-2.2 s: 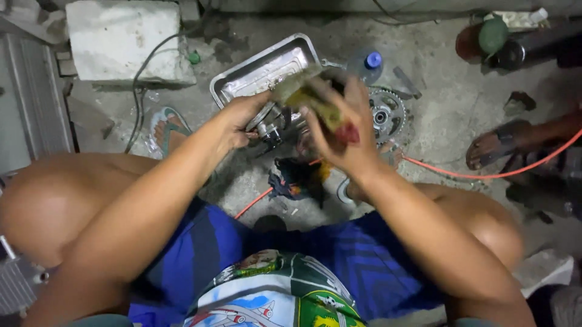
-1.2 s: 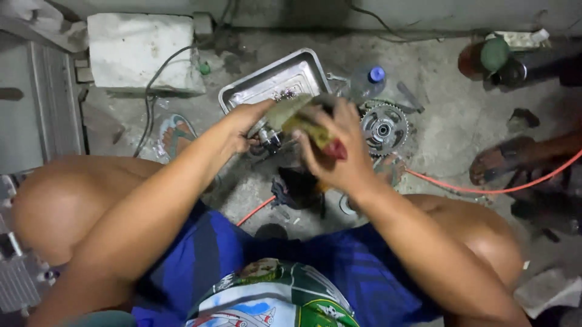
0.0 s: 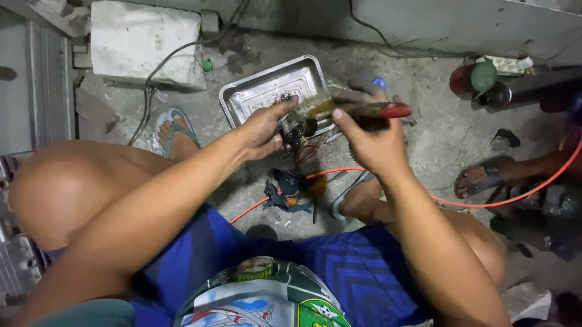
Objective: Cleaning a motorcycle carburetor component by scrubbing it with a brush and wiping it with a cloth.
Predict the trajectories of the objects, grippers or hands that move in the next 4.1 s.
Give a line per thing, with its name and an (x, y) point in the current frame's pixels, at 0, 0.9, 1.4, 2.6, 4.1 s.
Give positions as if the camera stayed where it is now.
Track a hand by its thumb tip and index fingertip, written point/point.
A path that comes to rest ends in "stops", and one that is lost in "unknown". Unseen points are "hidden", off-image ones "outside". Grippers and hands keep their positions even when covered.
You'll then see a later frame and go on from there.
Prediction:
paintbrush with red-tipped handle: (344, 109) (325, 114) (314, 124) (323, 106) (316, 116)
left hand: (299, 100)/(301, 116) (288, 116)/(288, 123) (289, 114)/(290, 120) (284, 109)/(282, 118) (289, 107)/(286, 116)
right hand: (331, 110)/(342, 99) (316, 117)/(329, 107) (321, 113)/(328, 102) (316, 113)/(321, 109) (306, 125)/(311, 119)

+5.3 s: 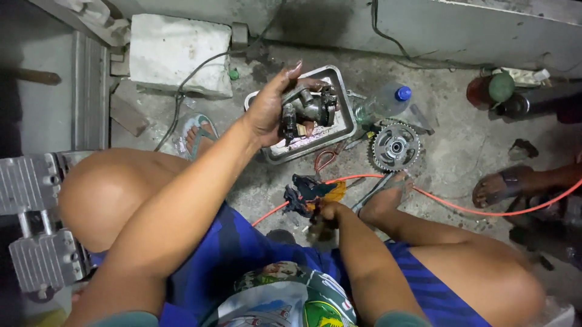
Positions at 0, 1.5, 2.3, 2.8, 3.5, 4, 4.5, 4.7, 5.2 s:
metal carburetor body: (307, 109) (296, 99) (312, 141) (324, 157) hidden hidden hidden hidden hidden
paintbrush with red-tipped handle: (318, 225) hidden (337, 217) stops
dark teal and yellow rag: (312, 193) (340, 184) (329, 157) (353, 153) (327, 157) (376, 123) (319, 151) (330, 147) (321, 139)
left hand: (299, 65)/(321, 90) (265, 59)/(269, 53) (321, 95)/(335, 118) (347, 124)/(347, 131) (335, 164)/(338, 142) (333, 182)/(343, 175) (324, 183)/(323, 180) (329, 190)/(326, 193) (334, 187)/(323, 169)
right hand: (315, 213)/(321, 213) (385, 179)/(370, 155) (334, 170)/(343, 133) (383, 118)/(391, 118) (321, 170)/(315, 159) (393, 140)/(390, 125) (332, 162)/(323, 152) (340, 155)/(338, 152) (333, 159)/(327, 154)

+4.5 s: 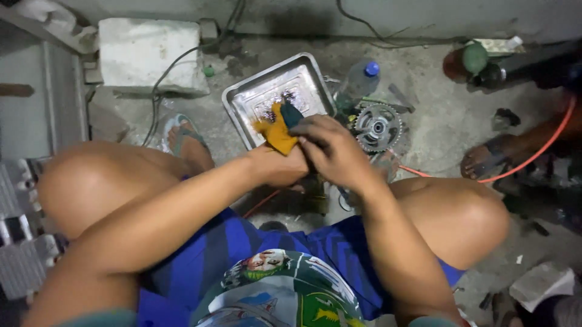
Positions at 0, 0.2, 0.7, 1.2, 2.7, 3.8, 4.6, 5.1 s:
metal carburetor body: hidden hidden hidden (281, 131) (372, 69) (354, 72) (380, 64) (391, 59)
dark teal and yellow rag: (284, 129) (298, 126) (288, 118) (309, 102) (347, 83) (330, 106) (353, 103) (356, 89)
left hand: (298, 164)/(298, 161) (304, 171)/(302, 174) (311, 167)/(299, 152) (301, 76)/(299, 86) (325, 141)/(326, 130) (205, 27)/(310, 20) (293, 114)/(372, 44) (264, 47)/(322, 74)
right hand: (298, 138)/(288, 129) (309, 133)/(307, 131) (301, 136)/(296, 133) (304, 124)/(308, 110) (370, 83)/(365, 66) (355, 83)/(334, 75) (382, 71)/(366, 58) (393, 77)/(381, 60)

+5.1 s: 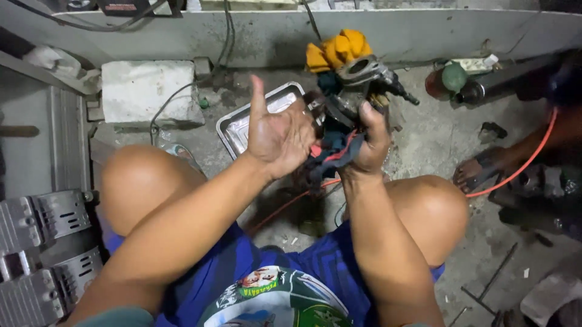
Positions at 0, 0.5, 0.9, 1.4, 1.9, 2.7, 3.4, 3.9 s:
metal carburetor body: (364, 86) (413, 66) (281, 117) (248, 163) (250, 171) hidden hidden hidden
dark teal and yellow rag: (335, 114) (376, 114) (299, 123) (328, 137) (339, 121) (364, 117) (412, 93) (339, 102)
left hand: (246, 83)/(299, 103) (328, 183)/(341, 124) (282, 107)/(283, 100) (259, 134)/(244, 137) (259, 157)/(250, 153) (250, 79)/(348, 78) (306, 105)/(342, 74) (335, 168)/(345, 150)
right hand: (367, 102)/(356, 87) (405, 75)/(402, 65) (290, 128)/(303, 109) (313, 116)/(328, 116) (328, 110)/(338, 107) (365, 95)/(349, 87) (460, 71)/(409, 44) (328, 98)/(320, 92)

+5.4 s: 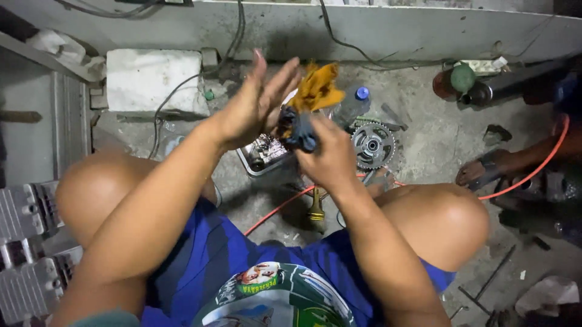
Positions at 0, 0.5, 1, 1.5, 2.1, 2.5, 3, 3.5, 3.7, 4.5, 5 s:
metal carburetor body: (260, 156) (260, 156) (260, 156) (260, 156) (252, 165) (251, 162) (297, 90) (312, 75) (284, 71) (270, 87) (285, 126)
dark teal and yellow rag: (307, 107) (315, 106) (305, 141) (321, 87) (334, 137) (337, 134) (320, 123) (321, 117) (299, 114) (330, 54) (302, 95)
left hand: (249, 58)/(295, 57) (282, 89)/(324, 81) (248, 99)/(322, 83) (333, 145)/(333, 112) (263, 157)/(245, 136) (258, 160)/(251, 145) (298, 114)/(293, 67) (295, 107)/(304, 55) (278, 101)/(274, 49) (273, 113)/(253, 68) (284, 152)/(280, 98)
right hand: (301, 147)/(302, 118) (300, 130)/(312, 108) (309, 114)/(299, 97) (336, 91)/(331, 94) (374, 90)/(353, 91) (383, 95)/(356, 97) (338, 107)/(328, 100) (301, 91)/(302, 80) (282, 94)/(284, 77) (326, 40)/(319, 31) (298, 112)/(306, 103)

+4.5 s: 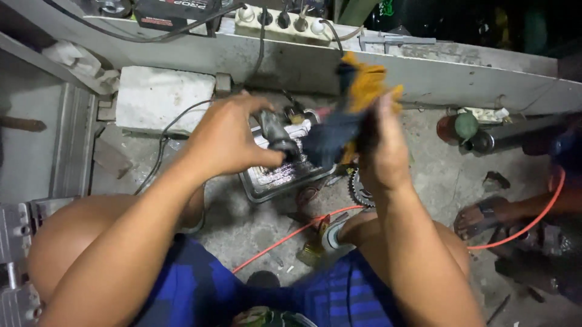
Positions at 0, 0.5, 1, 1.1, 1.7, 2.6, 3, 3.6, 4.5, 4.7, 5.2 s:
metal carburetor body: (284, 129) (295, 169) (294, 158) (299, 139) (293, 140) (267, 132) (269, 129) (287, 140) (280, 143) (284, 134) (291, 143)
dark teal and yellow rag: (350, 114) (317, 145) (335, 155) (344, 139) (324, 134) (299, 131) (310, 132) (316, 119) (316, 146) (359, 158) (318, 128)
left hand: (286, 160)/(270, 113) (293, 202)/(293, 145) (282, 153)/(308, 135) (280, 128)/(314, 118) (296, 122)/(299, 108) (292, 140)/(289, 110) (299, 140)/(287, 99) (312, 163)/(294, 103) (303, 163)/(300, 122) (302, 160)/(295, 109) (318, 168)/(305, 111)
right hand: (349, 103)/(340, 89) (311, 162)/(319, 153) (329, 150)/(334, 135) (339, 137)/(347, 127) (324, 126)/(324, 130) (309, 159)/(305, 135) (329, 156)/(323, 141) (311, 145)/(318, 123) (316, 169)/(312, 156) (357, 140)/(355, 134) (314, 161)/(307, 133)

